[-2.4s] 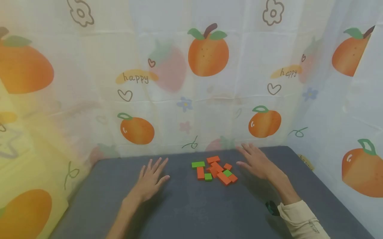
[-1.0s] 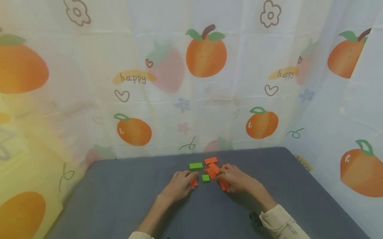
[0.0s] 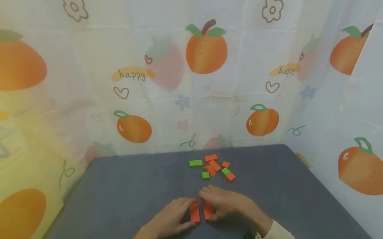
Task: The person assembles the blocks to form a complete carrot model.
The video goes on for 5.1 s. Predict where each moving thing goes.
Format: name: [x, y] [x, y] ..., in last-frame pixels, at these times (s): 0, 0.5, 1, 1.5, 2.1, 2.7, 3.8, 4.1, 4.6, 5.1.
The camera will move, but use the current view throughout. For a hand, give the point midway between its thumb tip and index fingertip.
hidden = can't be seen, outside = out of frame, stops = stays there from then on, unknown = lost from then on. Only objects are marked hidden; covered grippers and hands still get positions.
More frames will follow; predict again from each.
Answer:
left hand: [194, 212] [196, 211] [195, 210] [195, 209] [196, 208] [195, 206] [196, 225] stops
right hand: [202, 212] [199, 213] [198, 211] [196, 212] [194, 214] [192, 214] [209, 162] [210, 166] [209, 166] [213, 162]

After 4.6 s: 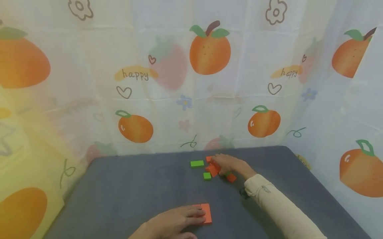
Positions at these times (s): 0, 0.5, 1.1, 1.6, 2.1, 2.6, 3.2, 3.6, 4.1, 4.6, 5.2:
long orange block: [215, 165] [219, 161] [216, 209] stops
small orange square block: [228, 165] [228, 165] [228, 165] [228, 165] [228, 165] [228, 165] [228, 165] [232, 166] [236, 168] [224, 189] [204, 231]
left hand: [198, 226] [199, 224] [199, 221] [199, 221] [199, 221] [196, 221] stops
right hand: [211, 167] [214, 163] [210, 211] [205, 216] [205, 215] [210, 195] [226, 165] [227, 169] [232, 170] [220, 191] [203, 232]

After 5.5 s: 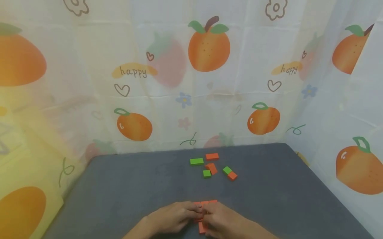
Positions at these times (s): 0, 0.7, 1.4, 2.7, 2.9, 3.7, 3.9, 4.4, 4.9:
small orange square block: [232, 175] [232, 175] [232, 175] [243, 180] [242, 183] [214, 226] stops
right hand: [201, 229] [202, 230] [197, 223] [240, 181] [237, 185] [209, 227] [208, 227] [208, 225] [210, 189]

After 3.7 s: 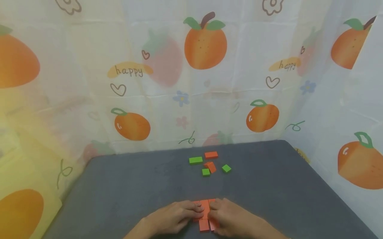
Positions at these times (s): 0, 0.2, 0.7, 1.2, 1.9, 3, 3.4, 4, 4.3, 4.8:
long orange block: [211, 155] [211, 155] [211, 155] [211, 155] [211, 155] [218, 173] [212, 218] [210, 236] stops
right hand: [208, 226] [207, 226] [207, 224] [209, 188] [211, 155] [219, 175] [213, 217] [210, 238] [209, 236] [207, 215]

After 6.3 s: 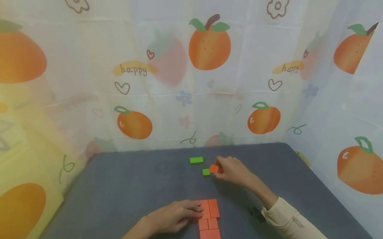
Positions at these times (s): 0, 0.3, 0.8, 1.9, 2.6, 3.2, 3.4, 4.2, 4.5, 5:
orange triangular block: [215, 169] [219, 187] [214, 235] hidden hidden hidden hidden hidden hidden hidden
long green block: [196, 160] [196, 160] [196, 160] [196, 160] [196, 160] [197, 160] [199, 160] [205, 191] [204, 193] [203, 196]
right hand: [212, 171] [214, 189] [206, 236] outside [199, 157] [196, 160] [198, 160] [205, 190] [202, 192] [200, 193]

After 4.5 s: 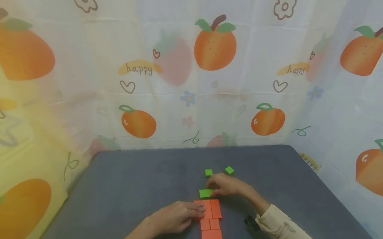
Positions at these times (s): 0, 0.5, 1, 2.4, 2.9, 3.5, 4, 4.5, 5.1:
small green square block: [229, 171] [229, 171] hidden [219, 186] [215, 190] stops
right hand: [204, 192] [203, 193] [212, 176] [214, 187] [209, 190] [209, 190] [215, 206] stops

